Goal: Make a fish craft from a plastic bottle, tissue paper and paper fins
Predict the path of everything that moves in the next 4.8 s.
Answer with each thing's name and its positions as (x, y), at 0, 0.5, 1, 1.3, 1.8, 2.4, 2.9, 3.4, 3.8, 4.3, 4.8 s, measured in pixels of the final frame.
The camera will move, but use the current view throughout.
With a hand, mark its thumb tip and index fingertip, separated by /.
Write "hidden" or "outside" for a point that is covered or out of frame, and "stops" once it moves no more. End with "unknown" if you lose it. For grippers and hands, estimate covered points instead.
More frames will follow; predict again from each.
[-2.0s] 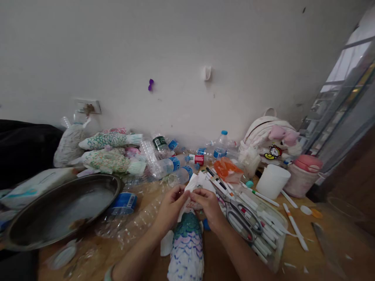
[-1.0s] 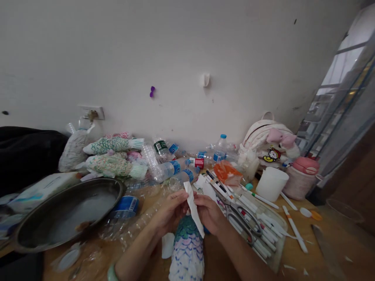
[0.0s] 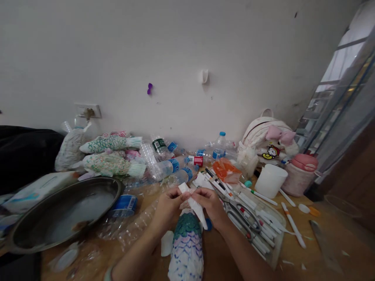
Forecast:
white paper fin strip: (195, 205) (196, 208) (199, 205) (196, 207) (195, 205) (201, 204) (201, 206) (198, 208) (200, 211) (202, 209) (201, 204)
left hand: (192, 193)/(184, 203) (186, 188)/(183, 194) (181, 187)/(185, 192) (187, 189)/(184, 196) (189, 195)/(185, 201) (189, 192)/(186, 198) (191, 194)/(190, 194) (189, 192)/(186, 196) (189, 195)/(189, 197) (185, 198)/(193, 197) (184, 210)/(197, 200)

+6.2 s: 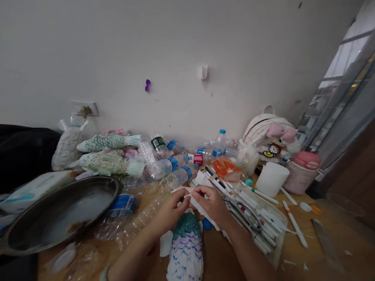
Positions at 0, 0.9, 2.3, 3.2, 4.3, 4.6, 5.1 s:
white paper fin strip: (199, 207) (197, 208) (187, 181) (194, 185) (196, 206) (200, 227) (199, 242)
left hand: (191, 196)/(190, 204) (192, 196)/(189, 200) (170, 179)/(171, 185) (185, 189)/(184, 200) (185, 195)/(189, 193) (190, 213)/(197, 205) (192, 204)/(197, 207)
right hand: (192, 194)/(191, 199) (191, 194)/(191, 200) (197, 184)/(197, 191) (205, 178)/(206, 185) (193, 198)/(201, 210) (194, 218)/(207, 227) (201, 236)/(207, 247)

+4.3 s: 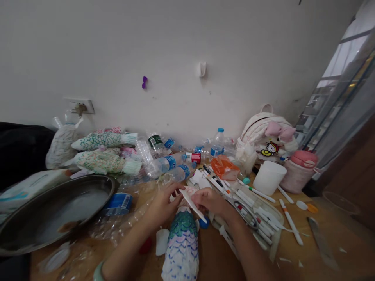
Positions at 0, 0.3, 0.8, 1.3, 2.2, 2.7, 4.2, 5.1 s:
white paper fin strip: (193, 205) (196, 226) (195, 242) (190, 242) (202, 231) (204, 218) (190, 189) (176, 178)
small pink-patterned bottle with green cap: (186, 196) (186, 196) (186, 196) (186, 196) (186, 196) (186, 196) (186, 196) (178, 196)
left hand: (182, 195)/(186, 192) (186, 212)/(194, 204) (189, 203)/(194, 206) (189, 211)/(194, 218) (185, 206)/(189, 211) (186, 202)/(188, 207) (180, 186)/(178, 194) (157, 176)/(159, 181)
right hand: (190, 198)/(198, 209) (190, 217)/(203, 226) (197, 235)/(204, 247) (193, 235)/(198, 247) (196, 216)/(210, 228) (193, 202)/(200, 210) (198, 191)/(196, 182) (188, 209)/(179, 186)

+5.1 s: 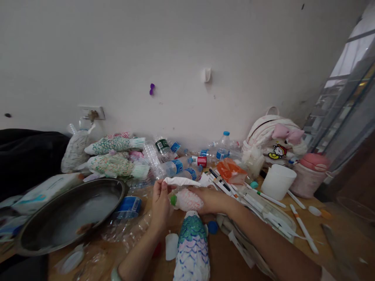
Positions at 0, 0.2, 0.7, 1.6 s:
white paper fin strip: (185, 182) (176, 178) (171, 177) (163, 175)
small pink-patterned bottle with green cap: (188, 200) (188, 190) (194, 141) (198, 160)
left hand: (167, 180)/(168, 184) (159, 180)/(162, 182) (155, 181)/(158, 182) (145, 182)/(149, 183)
right hand: (197, 213)/(186, 189) (197, 199)/(188, 179) (193, 149)/(194, 135) (168, 216)/(158, 205)

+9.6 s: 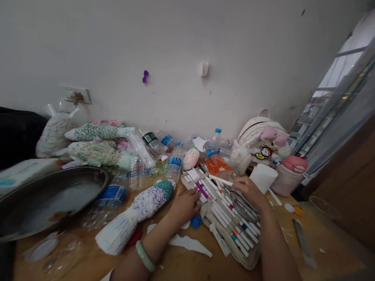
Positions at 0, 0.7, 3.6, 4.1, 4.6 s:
white marker pen: (221, 180) (197, 187) (196, 201) (198, 207) (195, 214)
left hand: (199, 205)/(203, 194) (189, 196)/(192, 203) (178, 238)/(179, 239) (176, 235)/(182, 236) (171, 240)/(177, 241)
right hand: (230, 187)/(236, 193) (186, 187)/(190, 198) (201, 186)/(196, 215) (199, 193)/(202, 216) (192, 206)/(196, 226)

